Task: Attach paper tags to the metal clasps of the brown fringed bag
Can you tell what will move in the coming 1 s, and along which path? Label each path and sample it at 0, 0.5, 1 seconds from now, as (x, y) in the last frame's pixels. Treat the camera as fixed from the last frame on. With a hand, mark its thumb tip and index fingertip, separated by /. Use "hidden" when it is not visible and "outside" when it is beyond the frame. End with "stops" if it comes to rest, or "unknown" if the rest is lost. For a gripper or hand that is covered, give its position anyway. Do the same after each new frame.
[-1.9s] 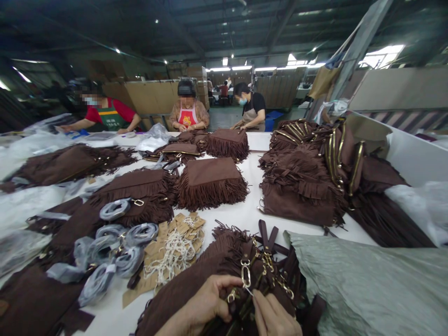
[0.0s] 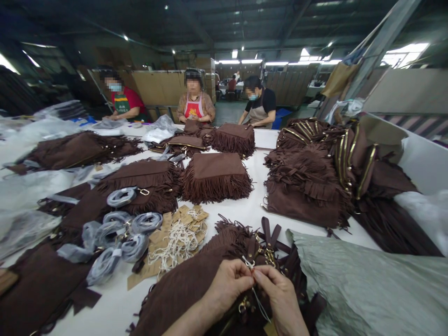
brown paper tag with white string: (270, 329) (271, 326) (267, 310)
left hand: (256, 281)/(249, 281) (250, 275)/(247, 276) (250, 270)/(244, 275)
right hand: (254, 271)/(252, 276) (257, 271)/(255, 278) (259, 301)/(258, 287)

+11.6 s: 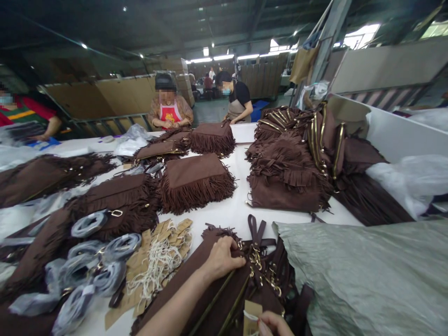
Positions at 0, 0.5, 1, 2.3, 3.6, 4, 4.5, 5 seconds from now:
brown paper tag with white string: hidden hidden (258, 324) (248, 327) (246, 325) (240, 306) (241, 308) (248, 325)
left hand: (242, 262)/(237, 254) (250, 269)/(239, 254) (242, 321)/(236, 291) (238, 309)/(238, 290) (237, 281)/(236, 289) (232, 272)/(226, 282) (231, 268)/(226, 277) (239, 290)/(239, 272)

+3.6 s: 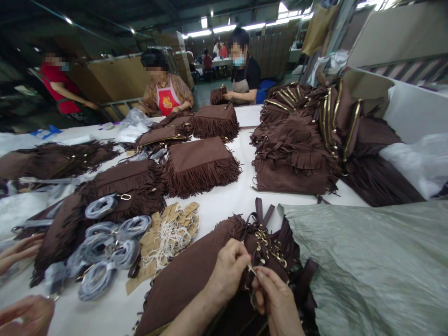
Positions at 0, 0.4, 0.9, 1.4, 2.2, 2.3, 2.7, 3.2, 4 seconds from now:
brown paper tag with white string: (255, 291) (251, 275) (251, 278) (258, 291) (259, 294) (258, 295) (258, 295) (258, 291) (258, 282)
left hand: (246, 255)/(245, 262) (243, 246)/(237, 255) (241, 243)/(236, 251) (249, 262)/(248, 247) (247, 264)/(253, 266) (247, 264)/(251, 266) (245, 265)/(249, 267) (245, 269)/(247, 265) (239, 274)/(238, 272)
right hand: (259, 270)/(253, 272) (251, 267)/(245, 262) (251, 265)/(246, 267) (253, 263)/(249, 267) (256, 266)/(251, 269) (256, 267)/(251, 270) (256, 267)/(251, 270) (260, 276)/(255, 268) (269, 294)/(257, 286)

